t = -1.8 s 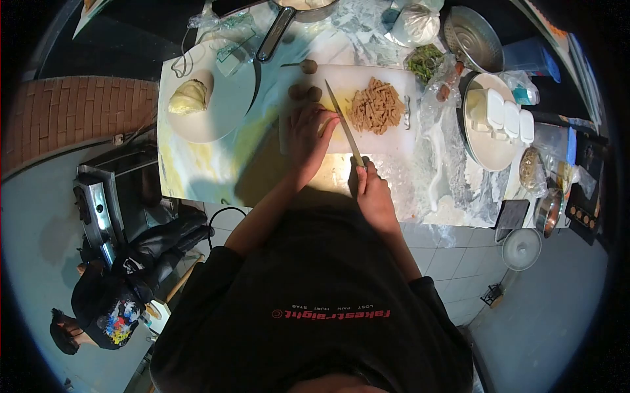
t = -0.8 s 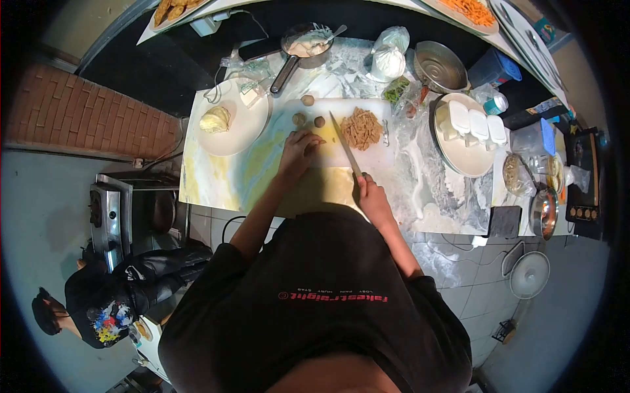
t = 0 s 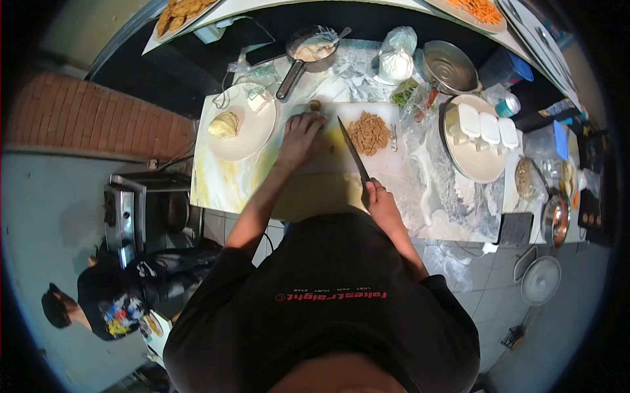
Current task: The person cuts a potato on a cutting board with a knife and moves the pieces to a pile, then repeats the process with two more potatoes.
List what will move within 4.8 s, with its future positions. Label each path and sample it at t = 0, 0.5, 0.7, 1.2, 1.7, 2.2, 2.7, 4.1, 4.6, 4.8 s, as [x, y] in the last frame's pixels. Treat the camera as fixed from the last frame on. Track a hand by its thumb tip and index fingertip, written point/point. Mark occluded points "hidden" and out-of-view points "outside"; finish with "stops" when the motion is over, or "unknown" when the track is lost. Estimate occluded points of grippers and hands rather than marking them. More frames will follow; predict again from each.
long kitchen knife: [355, 154] [347, 158] [344, 159] [340, 158] [341, 158] [340, 157] [338, 156] [347, 161] stops
left hand: [324, 139]/[324, 124] [328, 156]/[326, 149] [330, 153]/[326, 147] [331, 154]/[329, 148] [331, 154]/[329, 149] [331, 152]/[329, 149] stops
right hand: [369, 183]/[371, 184] [357, 190]/[356, 199] [355, 191]/[356, 194] [348, 192]/[353, 198] [347, 190]/[353, 196] [347, 187]/[353, 192] [344, 185]/[353, 189] [354, 193]/[357, 195] stops

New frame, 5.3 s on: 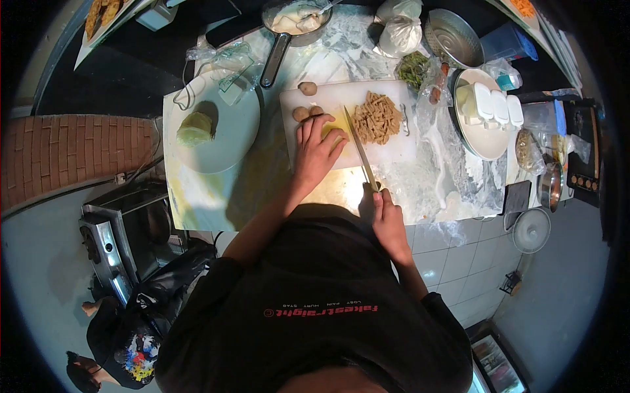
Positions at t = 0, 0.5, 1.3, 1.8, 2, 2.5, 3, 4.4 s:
right hand: [377, 194]/[378, 200] [372, 194]/[375, 199] [370, 185]/[374, 188] [374, 190]/[377, 195] [377, 192]/[381, 196] [374, 187]/[377, 191] [374, 182]/[378, 185] [372, 186]/[375, 189]

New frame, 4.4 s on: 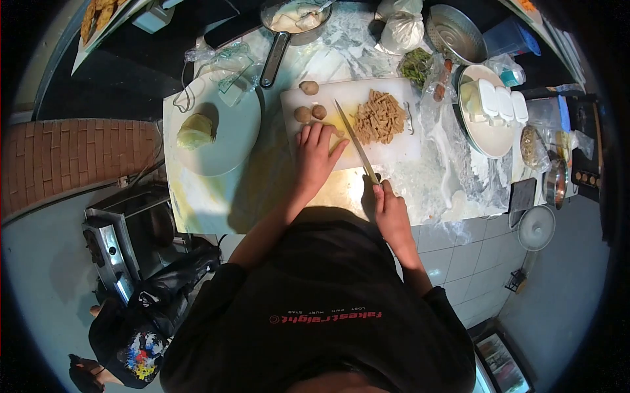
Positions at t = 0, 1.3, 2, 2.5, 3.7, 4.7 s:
right hand: [376, 186]/[380, 190] [362, 188]/[369, 188] [371, 188]/[380, 187] [374, 186]/[376, 186] [369, 188]/[374, 189] [370, 189]/[372, 189]

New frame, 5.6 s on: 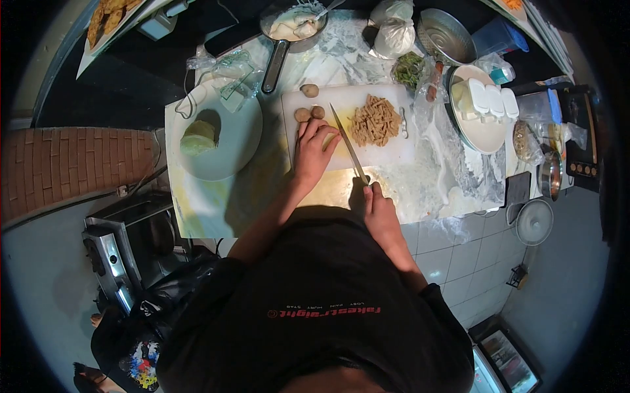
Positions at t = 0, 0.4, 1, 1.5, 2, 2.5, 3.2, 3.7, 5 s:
long kitchen knife: [350, 148] [349, 149] [350, 144] [357, 144] [345, 153] [349, 154] [343, 156] [342, 154] [336, 147]
small round brown potato: [318, 113] [318, 113] [318, 113] [318, 113] [318, 113] [318, 114] [318, 140] [325, 139] [325, 140]
left hand: [338, 138]/[335, 133] [338, 137]/[335, 134] [338, 136]/[336, 132] [339, 136]/[337, 133] [316, 123]/[315, 109] [319, 124]/[318, 109] [319, 152]/[313, 141] [326, 148]/[324, 137] [325, 146]/[321, 141]
right hand: [366, 189]/[370, 191] [362, 187]/[367, 189] [368, 180]/[368, 185] [372, 187]/[376, 188] [365, 195]/[369, 194] [369, 194]/[370, 191] [363, 194]/[364, 192] [360, 194]/[363, 189] [355, 187]/[363, 180]

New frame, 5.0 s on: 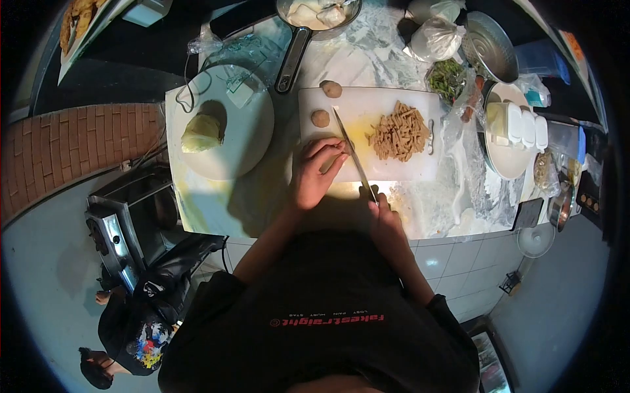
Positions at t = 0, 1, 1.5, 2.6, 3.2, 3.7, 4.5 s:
long kitchen knife: [354, 156] [350, 157] [353, 166] [381, 170] [368, 166] [371, 165] [363, 164]
small round brown potato: [344, 147] [344, 143] [345, 144] [325, 147] [347, 144] [344, 139] [349, 144]
left hand: [343, 157]/[340, 151] [343, 159]/[339, 149] [340, 157]/[337, 147] [330, 163]/[322, 143] [351, 160]/[345, 142] [346, 152]/[342, 143] [349, 157]/[344, 148]
right hand: [370, 205]/[378, 196] [361, 192]/[370, 187] [365, 202]/[376, 199] [390, 214]/[395, 212] [379, 212]/[384, 203] [381, 208]/[384, 201] [375, 210]/[379, 206]

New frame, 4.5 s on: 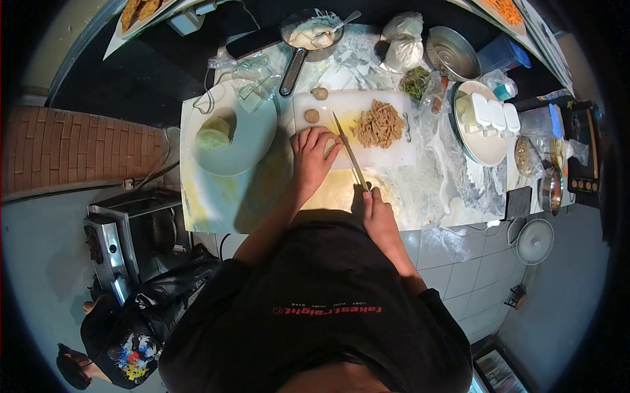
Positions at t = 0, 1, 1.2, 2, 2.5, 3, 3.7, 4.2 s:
left hand: [340, 147]/[334, 139] [337, 145]/[334, 136] [336, 144]/[333, 133] [330, 140]/[332, 123] [340, 143]/[339, 128] [340, 142]/[337, 134] stops
right hand: [366, 193]/[370, 194] [361, 187]/[368, 189] [368, 201]/[375, 200] [373, 201]/[378, 203] [377, 198]/[381, 202] [371, 194]/[376, 197] [368, 192]/[374, 195] [369, 189]/[373, 187]

